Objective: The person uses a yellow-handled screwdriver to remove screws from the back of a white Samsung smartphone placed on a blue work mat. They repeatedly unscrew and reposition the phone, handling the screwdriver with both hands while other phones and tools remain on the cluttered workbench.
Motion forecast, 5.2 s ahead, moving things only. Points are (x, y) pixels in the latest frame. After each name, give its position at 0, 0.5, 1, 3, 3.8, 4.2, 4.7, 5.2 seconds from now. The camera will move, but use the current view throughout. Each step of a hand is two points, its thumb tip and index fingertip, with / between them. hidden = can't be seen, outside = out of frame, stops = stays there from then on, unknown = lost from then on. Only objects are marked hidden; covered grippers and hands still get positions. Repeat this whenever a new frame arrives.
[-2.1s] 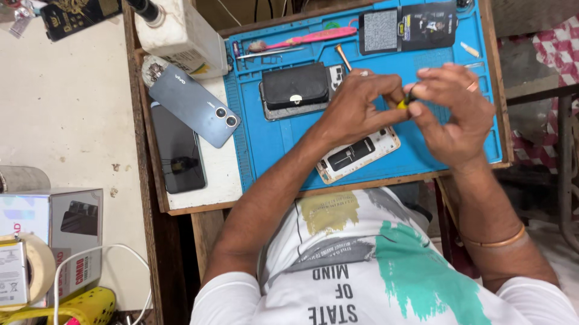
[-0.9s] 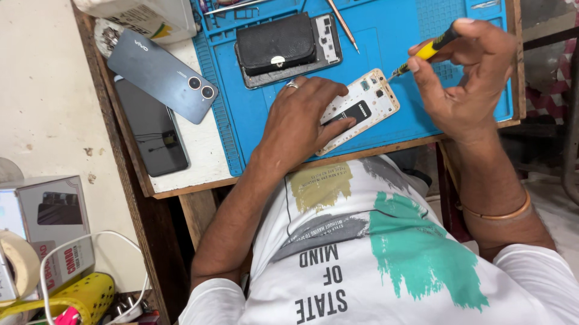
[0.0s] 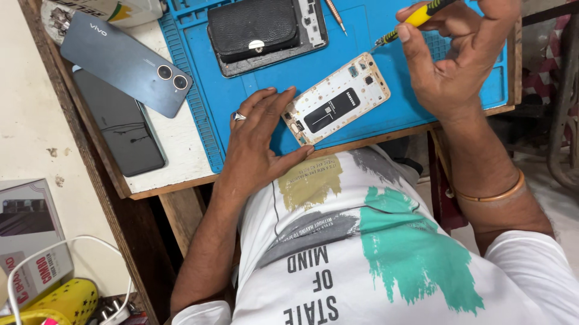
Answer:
yellow-handled screwdriver: (418, 17) (404, 18) (399, 25) (397, 45) (382, 48) (375, 53) (394, 42) (379, 55)
left hand: (313, 155)/(291, 93) (311, 153)/(292, 93) (309, 151)/(292, 96) (381, 62)/(385, 44) (375, 63)/(372, 56) (376, 64)/(374, 45) (388, 63)/(392, 41) (384, 66)/(375, 45)
right hand: (403, 25)/outside (399, 26)/outside (393, 36)/(432, 6) (418, 43)/(424, 42) (399, 28)/(357, 55) (385, 40)/(347, 65) (417, 25)/(364, 38) (392, 52)/(346, 46)

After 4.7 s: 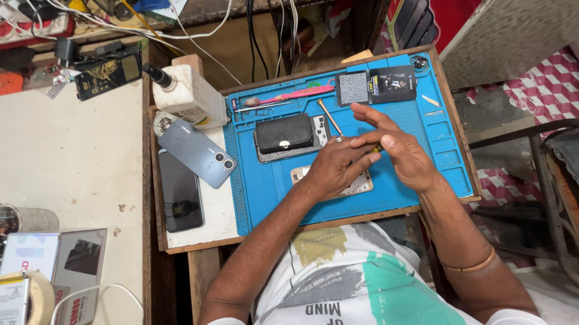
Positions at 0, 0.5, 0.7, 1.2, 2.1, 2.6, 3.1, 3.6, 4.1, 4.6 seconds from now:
yellow-handled screwdriver: (376, 148) (367, 156) (372, 152) (372, 152) (371, 154) (378, 147) (375, 146) (373, 146) stops
left hand: (375, 162)/(377, 148) (374, 164)/(366, 150) (377, 167)/(376, 146) (373, 162)/(372, 146) (375, 162)/(373, 144) (381, 159)/(379, 143) (379, 157)/(376, 139) (384, 158)/(383, 138) (383, 160)/(376, 141) (378, 156)/(371, 140)
right hand: (386, 139)/(356, 145) (372, 153)/(343, 149) (381, 144)/(350, 140) (381, 142)/(350, 142) (377, 146)/(347, 148) (390, 133)/(357, 135) (384, 131)/(352, 136) (382, 131)/(352, 137) (374, 140)/(347, 144) (381, 138)/(354, 141)

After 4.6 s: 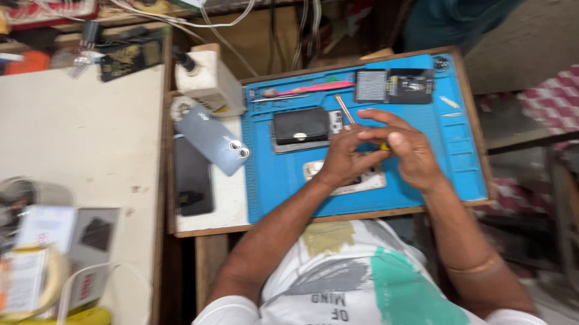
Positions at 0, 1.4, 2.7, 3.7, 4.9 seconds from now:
yellow-handled screwdriver: (385, 145) (388, 137) (399, 132) (398, 135) (396, 137)
left hand: (391, 154)/(385, 137) (392, 155)/(385, 139) (360, 204)/(346, 165) (360, 208)/(353, 175) (319, 158)/(312, 130)
right hand: (397, 135)/(368, 137) (383, 142)/(375, 135) (391, 139)/(411, 123) (396, 142)/(409, 130) (395, 145)/(404, 133)

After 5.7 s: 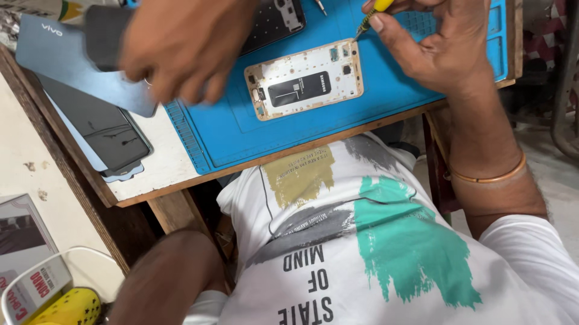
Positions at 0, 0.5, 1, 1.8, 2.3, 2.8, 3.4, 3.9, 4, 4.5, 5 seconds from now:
yellow-handled screwdriver: (380, 6) (377, 13) (443, 3) (341, 44) (346, 53) (329, 6) (335, 0) (337, 3) (339, 4) (346, 8) (350, 15)
white Samsung smartphone: (304, 80) (307, 77) (311, 77) (309, 71) (315, 77) (330, 81) (333, 77) (332, 80) (335, 79) (336, 77) (341, 81)
left hand: (259, 87)/(238, 44) (333, 134)/(325, 96) (324, 113)/(295, 46) (276, 85)/(288, 61) (295, 89)/(298, 65) (310, 103)/(311, 67) (318, 113)/(305, 62) (318, 116)/(305, 69) (317, 117)/(304, 70) (316, 113)/(303, 69) (320, 119)/(306, 78)
right hand: (383, 17)/outside (386, 24)/(392, 5) (408, 30)/(404, 18) (334, 62)/(325, 58) (331, 63)/(328, 60) (340, 48)/(326, 40) (344, 45)/(331, 35) (344, 46)/(334, 36) (346, 47)/(337, 37) (354, 56)/(340, 38) (355, 57)/(348, 53)

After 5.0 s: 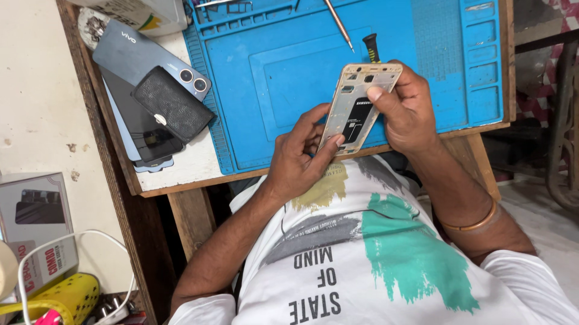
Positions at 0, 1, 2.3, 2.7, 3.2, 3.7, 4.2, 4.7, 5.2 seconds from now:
yellow-handled screwdriver: (374, 56) (375, 48) (405, 62) (397, 67) (388, 65) (364, 89) (360, 95) (352, 103) (350, 102)
white Samsung smartphone: (359, 110) (357, 107) (269, 71) (275, 73) (300, 81) (300, 86) stops
left hand: (339, 138)/(331, 103) (331, 136)/(332, 97) (272, 111)/(256, 71) (273, 118)/(258, 68) (306, 126)/(275, 65) (314, 142)/(294, 95) (315, 141)/(299, 103) stops
right hand: (374, 90)/(368, 87) (376, 76)/(374, 85) (404, 66)/(400, 56) (406, 75)/(388, 60) (382, 84)/(436, 27) (354, 101)/(391, 58) (350, 109)/(380, 75) (341, 113)/(370, 83) (341, 115)/(367, 81)

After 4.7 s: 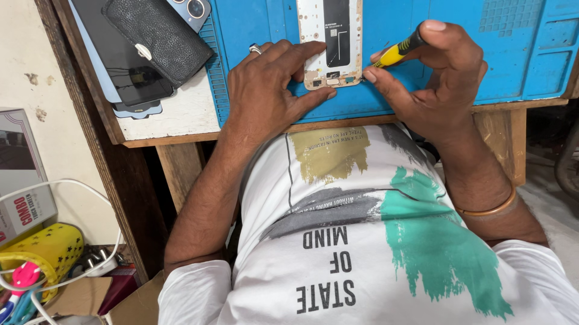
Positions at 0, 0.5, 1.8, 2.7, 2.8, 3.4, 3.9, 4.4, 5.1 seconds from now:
yellow-handled screwdriver: (394, 54) (392, 53) (383, 49) (420, 24) (419, 24) (391, 55) (387, 59) (381, 51) (371, 56)
white Samsung smartphone: (330, 23) (331, 21) (327, 3) (329, 13) (331, 12) (330, 17) (333, 15) (331, 13) (329, 6)
left hand: (333, 96)/(320, 47) (336, 97)/(319, 47) (366, 76)/(367, 49) (329, 90)/(325, 51) (321, 93)/(316, 56) (317, 94)/(318, 62) (319, 94)/(322, 62) (316, 85)/(321, 55) (344, 86)/(344, 67)
right hand: (373, 67)/(430, 28) (373, 70)/(428, 24) (371, 64)/(409, 25) (403, 40)/outside (402, 40)/outside (379, 66)/(434, 29) (373, 68)/(422, 36) (371, 67)/(418, 29) (366, 69)/(393, 37)

